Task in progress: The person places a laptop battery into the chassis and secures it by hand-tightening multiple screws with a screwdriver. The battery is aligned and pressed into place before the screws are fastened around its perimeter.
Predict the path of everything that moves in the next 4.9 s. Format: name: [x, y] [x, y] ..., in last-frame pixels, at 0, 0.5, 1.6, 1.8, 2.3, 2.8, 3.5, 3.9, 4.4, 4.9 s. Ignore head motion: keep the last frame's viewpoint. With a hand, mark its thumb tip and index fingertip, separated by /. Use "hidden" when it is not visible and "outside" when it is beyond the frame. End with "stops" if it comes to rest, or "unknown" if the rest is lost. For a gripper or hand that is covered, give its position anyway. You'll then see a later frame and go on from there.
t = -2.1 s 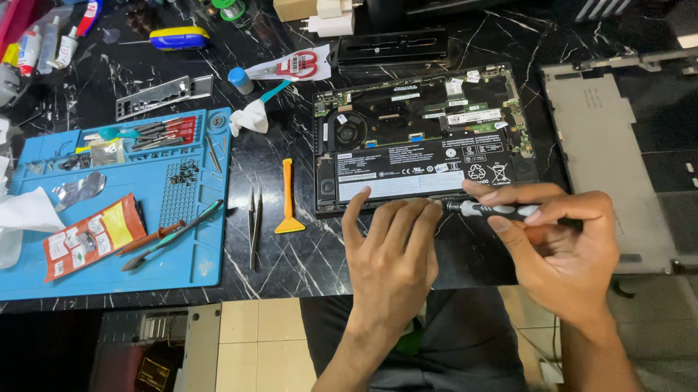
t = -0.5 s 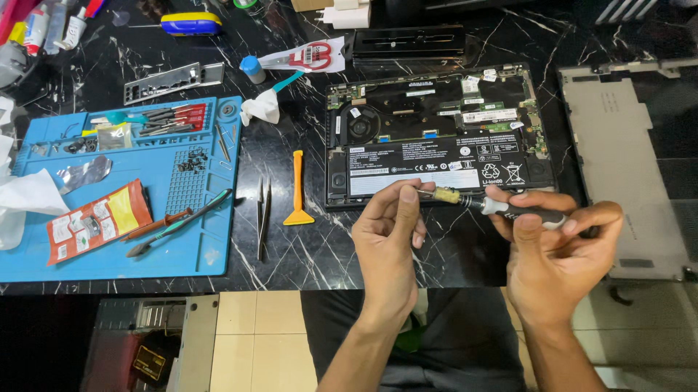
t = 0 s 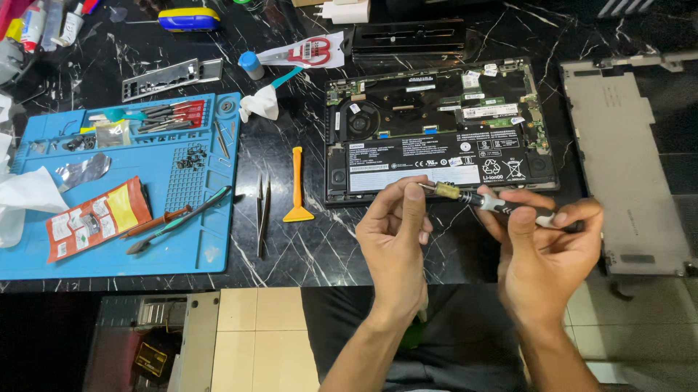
black and white precision screwdriver: [502, 206] [482, 206] [388, 83] [385, 84] [369, 91] [358, 85] [356, 88] [362, 84] stops
tiny battery screw: [419, 184] [402, 188] [359, 140] [357, 140] hidden hidden hidden hidden hidden hidden
left hand: [414, 189]/[424, 184] [398, 195]/[410, 187] [404, 206]/[374, 166] stops
right hand: [524, 210]/[561, 220] [507, 207]/[538, 218] [374, 82]/[372, 36] [371, 85]/[371, 37] [356, 103]/[361, 75] [355, 96]/[340, 71] [345, 101]/[344, 80] [337, 99]/[357, 53] [355, 94]/[348, 74] [342, 109]/[360, 67]

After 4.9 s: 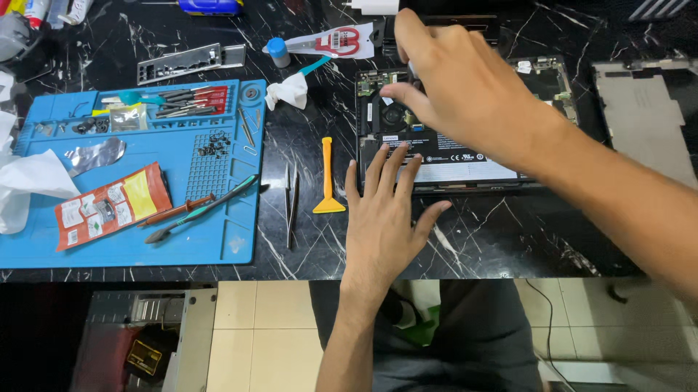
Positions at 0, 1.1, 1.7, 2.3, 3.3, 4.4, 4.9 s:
black and white precision screwdriver: [414, 74] [500, 120] [593, 182] [605, 185] [590, 200] [571, 203] [572, 205]
left hand: [449, 201]/[417, 158] [439, 185]/[414, 160] [494, 196]/[494, 188] [523, 187]/[517, 177] [528, 190]/[513, 186] [464, 161]/[472, 165] [479, 170]/[485, 168]
right hand: [388, 96]/[415, 53] [498, 116]/[540, 97] [617, 163]/[650, 164] [622, 179]/[655, 173] [585, 194]/[640, 197] [594, 211]/[631, 220] [597, 211]/[633, 223]

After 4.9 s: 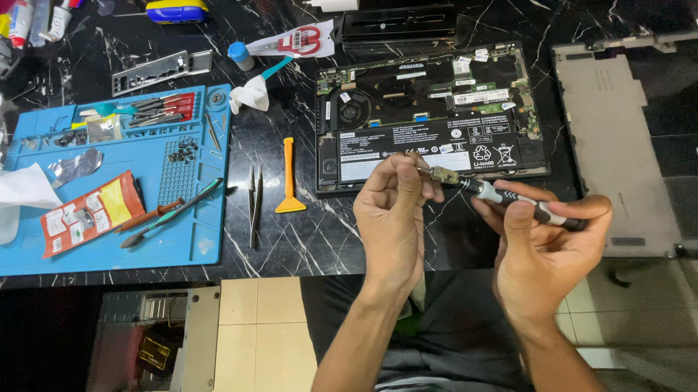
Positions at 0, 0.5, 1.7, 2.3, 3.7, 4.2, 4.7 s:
black and white precision screwdriver: [502, 197] [508, 202] [522, 48] [499, 54] [599, 96] [616, 116] [593, 130]
tiny battery screw: [417, 168] [426, 174] [460, 108] [454, 102] [469, 128] [476, 139] [449, 131]
left hand: [409, 166]/[418, 164] [420, 173]/[429, 171] [499, 183]/[465, 138] [495, 180]/[468, 138] [465, 139]/[469, 131] [473, 146]/[471, 138] [442, 136]/[442, 128]
right hand: [523, 202]/[560, 213] [529, 206]/[565, 214] [508, 47]/outside [485, 69]/[503, 4] [585, 102]/[660, 22] [609, 108]/[584, 125] [588, 128]/[575, 120]

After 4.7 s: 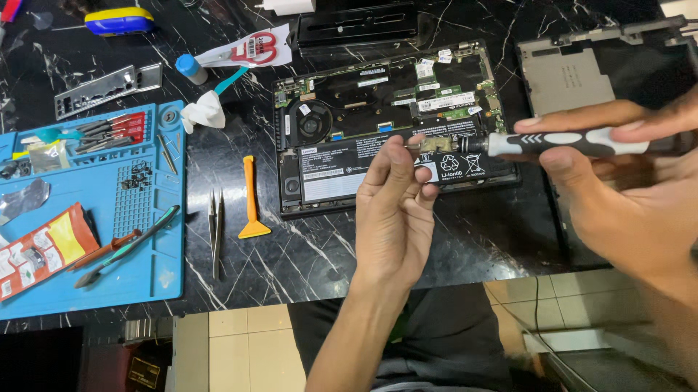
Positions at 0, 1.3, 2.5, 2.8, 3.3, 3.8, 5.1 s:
black and white precision screwdriver: [551, 144] [451, 53] [437, 66] [432, 68] [430, 62] [429, 55] [424, 62]
tiny battery screw: [406, 147] [404, 117] [403, 122] [401, 122] [407, 124] hidden hidden
left hand: [399, 152]/[401, 141] [459, 193]/[425, 154] [459, 192]/[426, 153] [459, 192]/[426, 153] [459, 193]/[428, 155] stops
right hand: [545, 142]/[533, 132] [439, 55]/[461, 17] [426, 82]/[426, 13] [423, 83]/[417, 25] [423, 78]/[418, 52] [397, 79]/[436, 39] [397, 78]/[409, 54]

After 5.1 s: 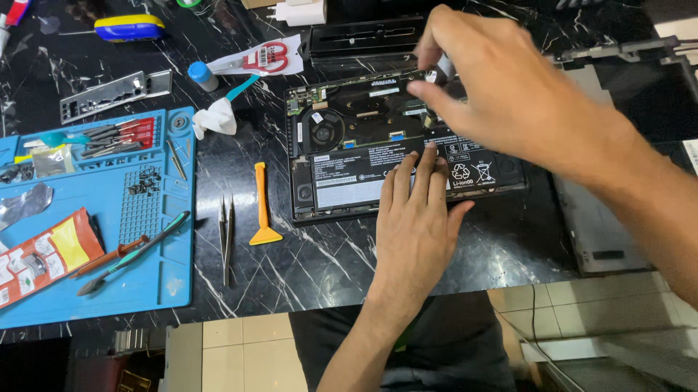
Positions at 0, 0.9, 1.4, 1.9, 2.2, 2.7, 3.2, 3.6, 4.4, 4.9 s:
black and white precision screwdriver: [443, 74] [438, 75] [438, 80] [453, 77] [565, 77] [571, 166] [544, 189] [529, 188] [560, 195] [567, 193]
left hand: [472, 201]/[443, 167] [471, 201]/[442, 167] [471, 201]/[443, 167] [470, 199]/[442, 166] [464, 189]/[432, 160] [469, 187]/[480, 182] [444, 193]/[459, 176] [435, 182]/[449, 178] [439, 195]/[422, 187] [446, 201]/[428, 198]
right hand: [415, 89]/[429, 66] [420, 102]/[424, 53] [429, 99]/[425, 61] [435, 85]/[451, 67] [560, 65]/[603, 45] [584, 146]/[624, 142] [522, 178]/[588, 180] [507, 183]/[572, 184] [589, 187]/[623, 181] [600, 186]/[635, 178]

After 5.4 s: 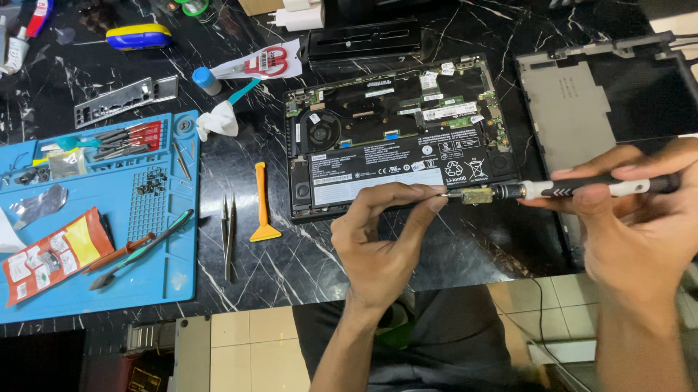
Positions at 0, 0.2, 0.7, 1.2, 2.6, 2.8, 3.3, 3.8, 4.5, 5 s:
black and white precision screwdriver: [562, 189] [567, 191] [576, 195] [570, 189] [565, 85] [567, 85] [534, 109] [521, 96] [530, 101] [540, 92]
tiny battery screw: [445, 195] [450, 200] [458, 209] [452, 200] [507, 131] [509, 131] hidden hidden hidden hidden
left hand: [439, 199]/[420, 195] [447, 203]/[435, 200] [460, 217]/[445, 206] [444, 203]/[439, 197] [534, 217]/[491, 164] [536, 216]/[495, 163] [533, 220]/[494, 162] stops
right hand: [587, 180]/[630, 175] [593, 182]/[632, 171] [606, 186]/[602, 186] [600, 189]/[594, 180] [550, 103]/[572, 47] [553, 102]/[566, 52] [554, 119]/[558, 105] [514, 109]/[515, 82] [514, 113]/[535, 86] [522, 113]/[544, 66]

